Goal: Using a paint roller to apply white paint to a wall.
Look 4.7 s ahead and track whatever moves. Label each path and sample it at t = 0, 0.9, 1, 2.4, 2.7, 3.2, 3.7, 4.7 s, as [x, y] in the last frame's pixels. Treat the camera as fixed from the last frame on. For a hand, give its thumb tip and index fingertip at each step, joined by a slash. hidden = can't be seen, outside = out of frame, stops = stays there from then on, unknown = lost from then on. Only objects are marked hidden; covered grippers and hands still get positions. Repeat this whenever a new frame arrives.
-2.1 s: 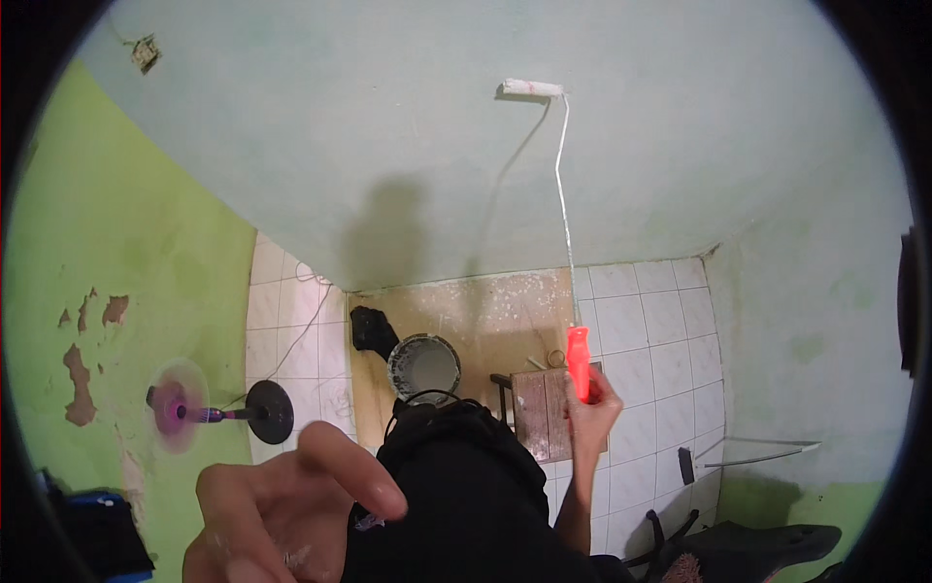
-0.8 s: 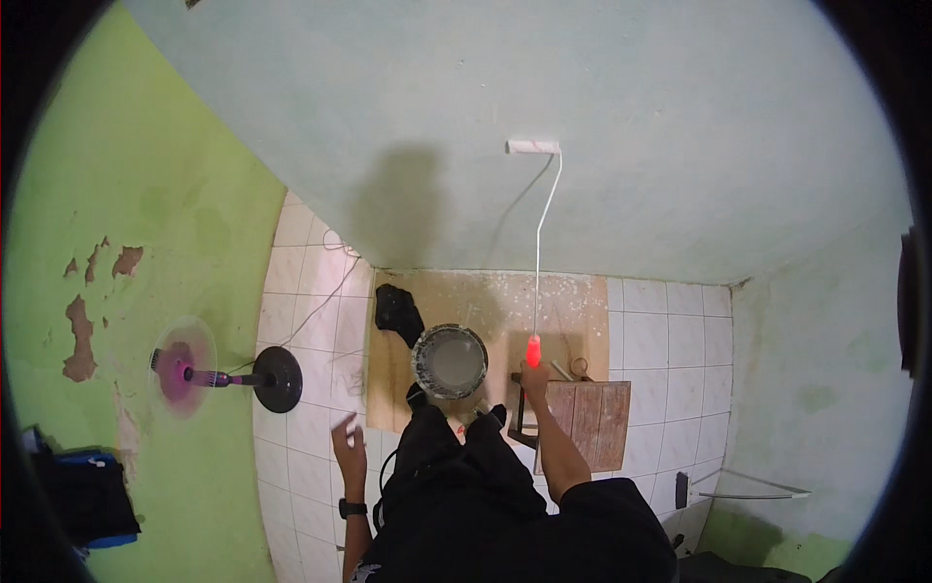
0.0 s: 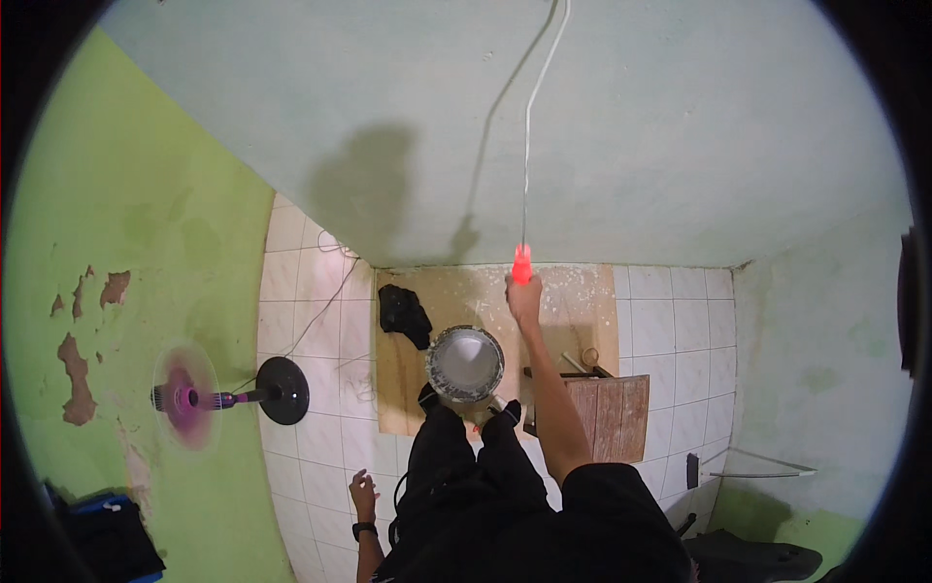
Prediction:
paint roller with orange handle: [527, 146] [531, 188] [527, 206] [505, 216] [509, 281] [508, 206] [572, 228] [588, 186]
left hand: [369, 478]/[367, 471] outside outside [383, 476]/[388, 475] [371, 474]/[376, 473] [370, 457]/[374, 455] [374, 464]/[378, 463] [398, 481]/[400, 480]
right hand: [510, 280]/[512, 290] [521, 320]/[523, 328] [520, 330]/[522, 339] [504, 339]/[507, 348] [508, 381]/[511, 389] [499, 331]/[501, 339] [545, 345]/[544, 355] [570, 302]/[571, 309]

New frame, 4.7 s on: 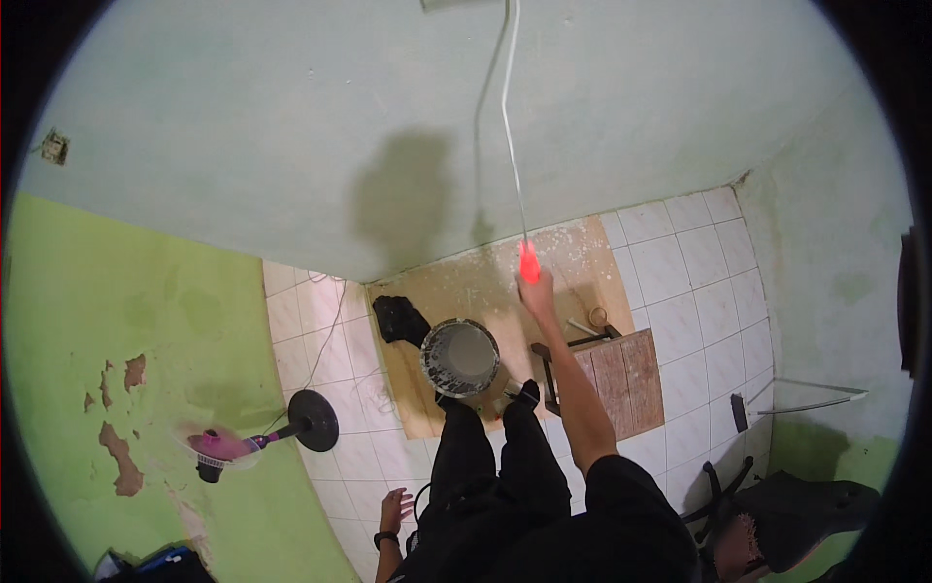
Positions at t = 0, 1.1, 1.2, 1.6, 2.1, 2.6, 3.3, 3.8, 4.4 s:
paint roller with orange handle: [511, 143] [572, 194] [545, 203] [480, 241] [552, 195] [352, 269] [359, 276] [455, 223] [336, 312]
left hand: [403, 487]/[408, 486] [407, 472]/[412, 471] [406, 470]/[410, 469] [402, 466]/[407, 463] [409, 515]/[411, 509] [336, 451]/[342, 450] [331, 447]/[337, 444] [330, 447]/[337, 445] [333, 422]/[340, 419]
right hand: [529, 273]/[532, 281] [506, 305]/[510, 319] [480, 326]/[485, 339] [441, 370]/[450, 378] [486, 254]/[484, 272] [305, 382]/[311, 391] [315, 378]/[321, 388] [407, 288]/[407, 297] [329, 417]/[332, 428]

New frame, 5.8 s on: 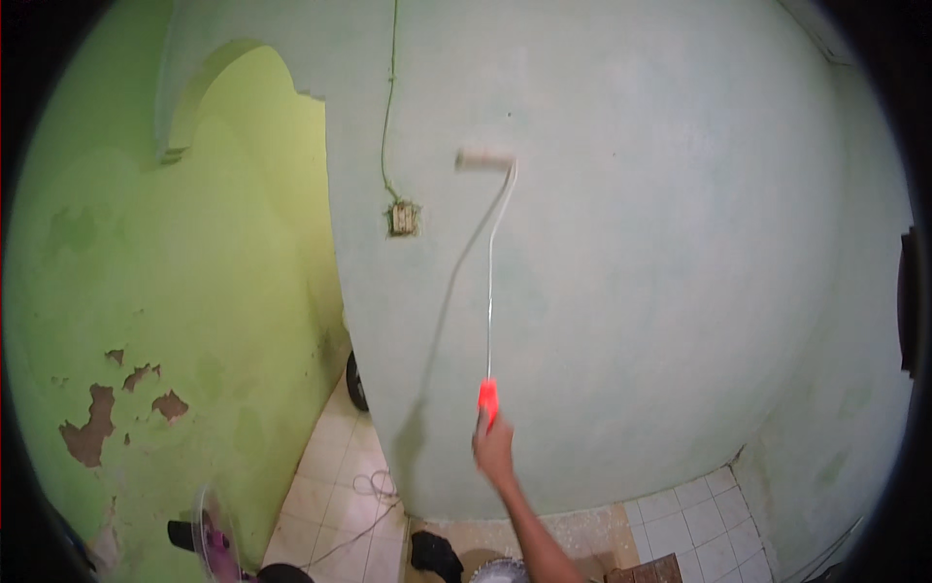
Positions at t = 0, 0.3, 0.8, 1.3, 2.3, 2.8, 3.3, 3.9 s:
paint roller with orange handle: [491, 291] [504, 215] [504, 279] [584, 468] [654, 572] [643, 538] [620, 552] [568, 578]
left hand: [222, 568]/[228, 543] [239, 572]/[248, 552] [339, 513]/[350, 502] [408, 571]/[416, 570] outside outside [591, 574]/[587, 578] outside
right hand: [486, 399]/[482, 412] [502, 306]/[498, 327] [499, 390]/[496, 398] [578, 566]/[578, 565] outside outside [655, 580]/outside outside

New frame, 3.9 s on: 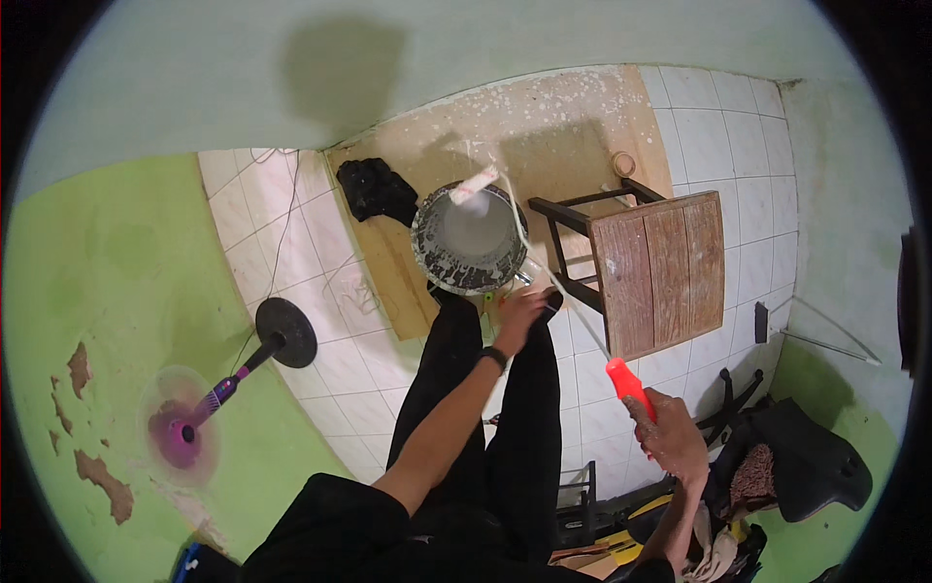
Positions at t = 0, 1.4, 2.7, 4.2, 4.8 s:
paint roller with orange handle: [571, 303] [521, 279] [530, 312] [539, 338] [538, 353]
paint-stained bucket: [469, 238] [509, 218] [492, 223] stops
left hand: [541, 303]/[546, 295] [446, 237]/[455, 233] [445, 305]/[452, 301] [435, 403]/[436, 396] [393, 404]/[396, 400]
right hand: [639, 404]/[648, 424] [533, 322]/[527, 343] [527, 367]/[529, 386] [540, 389]/[547, 396] [546, 417]/[552, 427]

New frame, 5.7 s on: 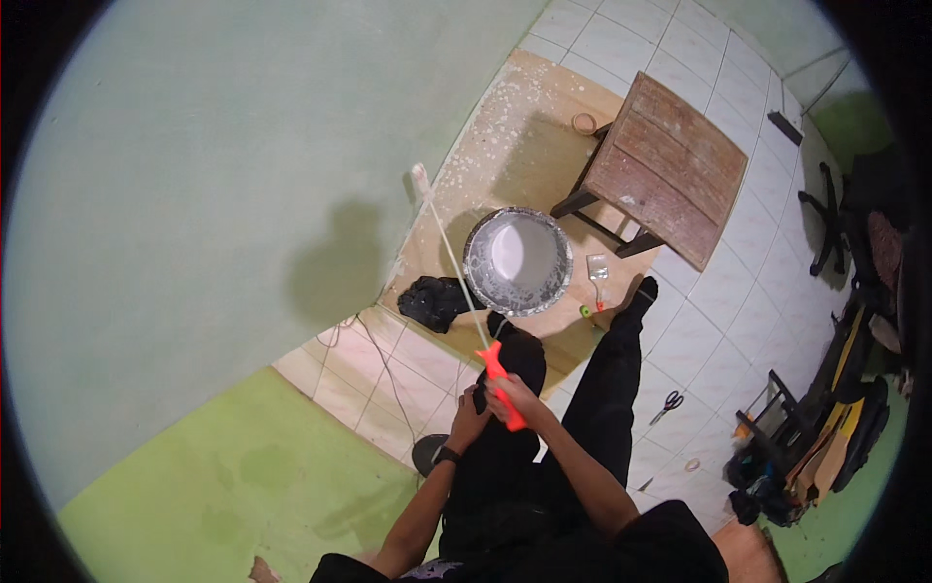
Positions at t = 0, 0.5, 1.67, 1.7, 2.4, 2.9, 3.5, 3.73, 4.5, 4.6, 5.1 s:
paint roller with orange handle: [466, 291] [427, 252] [476, 202] [474, 199] [422, 245] [454, 183] [475, 179] [441, 215] [445, 213] [464, 200] [458, 197]
left hand: [495, 406]/[473, 385] [477, 411]/[457, 396] [515, 410]/[492, 395] [512, 412]/[490, 397] [502, 419]/[483, 400] [507, 406]/[482, 397] [515, 394]/[489, 385] [510, 397]/[484, 388] stops
right hand: [489, 383]/[496, 395] [423, 303]/[425, 311] [468, 238]/[470, 252] [464, 241]/[466, 255] [423, 309]/[427, 326] [450, 205]/[453, 213] [458, 207]/[461, 215] [441, 242]/[443, 250] [447, 231]/[451, 238] [460, 221]/[465, 228] [460, 227]/[463, 235]

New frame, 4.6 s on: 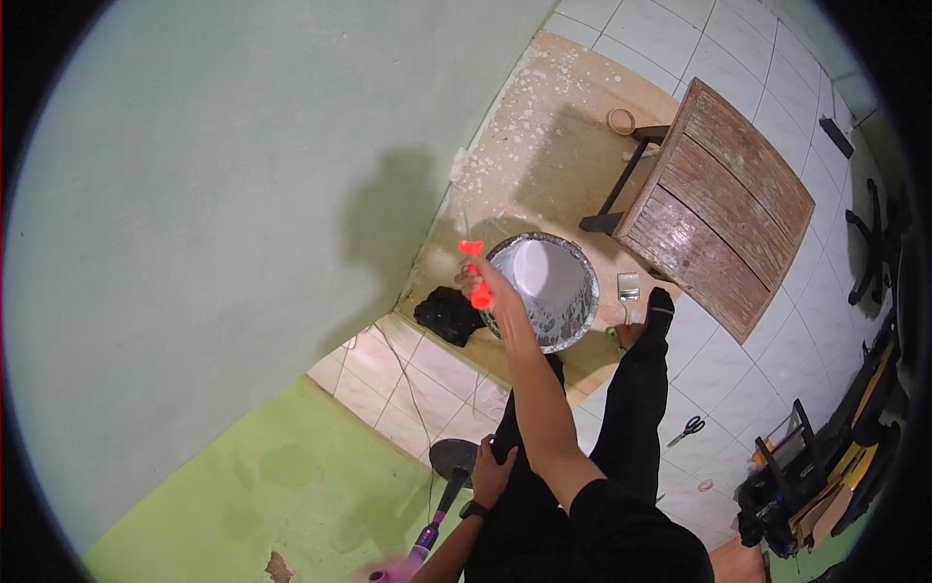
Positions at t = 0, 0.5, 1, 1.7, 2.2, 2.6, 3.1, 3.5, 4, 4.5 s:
paint roller with orange handle: [467, 233] [458, 234] [444, 252] [506, 159] [507, 165] [519, 148] [518, 143] [493, 151] [483, 178] [529, 175]
left hand: [517, 450]/[494, 438] [510, 449]/[486, 438] [503, 444]/[479, 433] [522, 440]/[499, 427] [518, 436]/[493, 425] [524, 435]/[498, 422] [521, 434]/[496, 421] [520, 431]/[495, 419] [519, 433]/[495, 420] [529, 444]/[508, 424]
right hand: [464, 259]/[469, 266] [461, 270]/[464, 281] [453, 300]/[455, 314] [507, 187]/[512, 196] [501, 191]/[507, 198] [511, 177]/[514, 185] [500, 178]/[505, 188] [497, 179]/[500, 189] [472, 246]/[477, 258] [498, 237]/[498, 252]

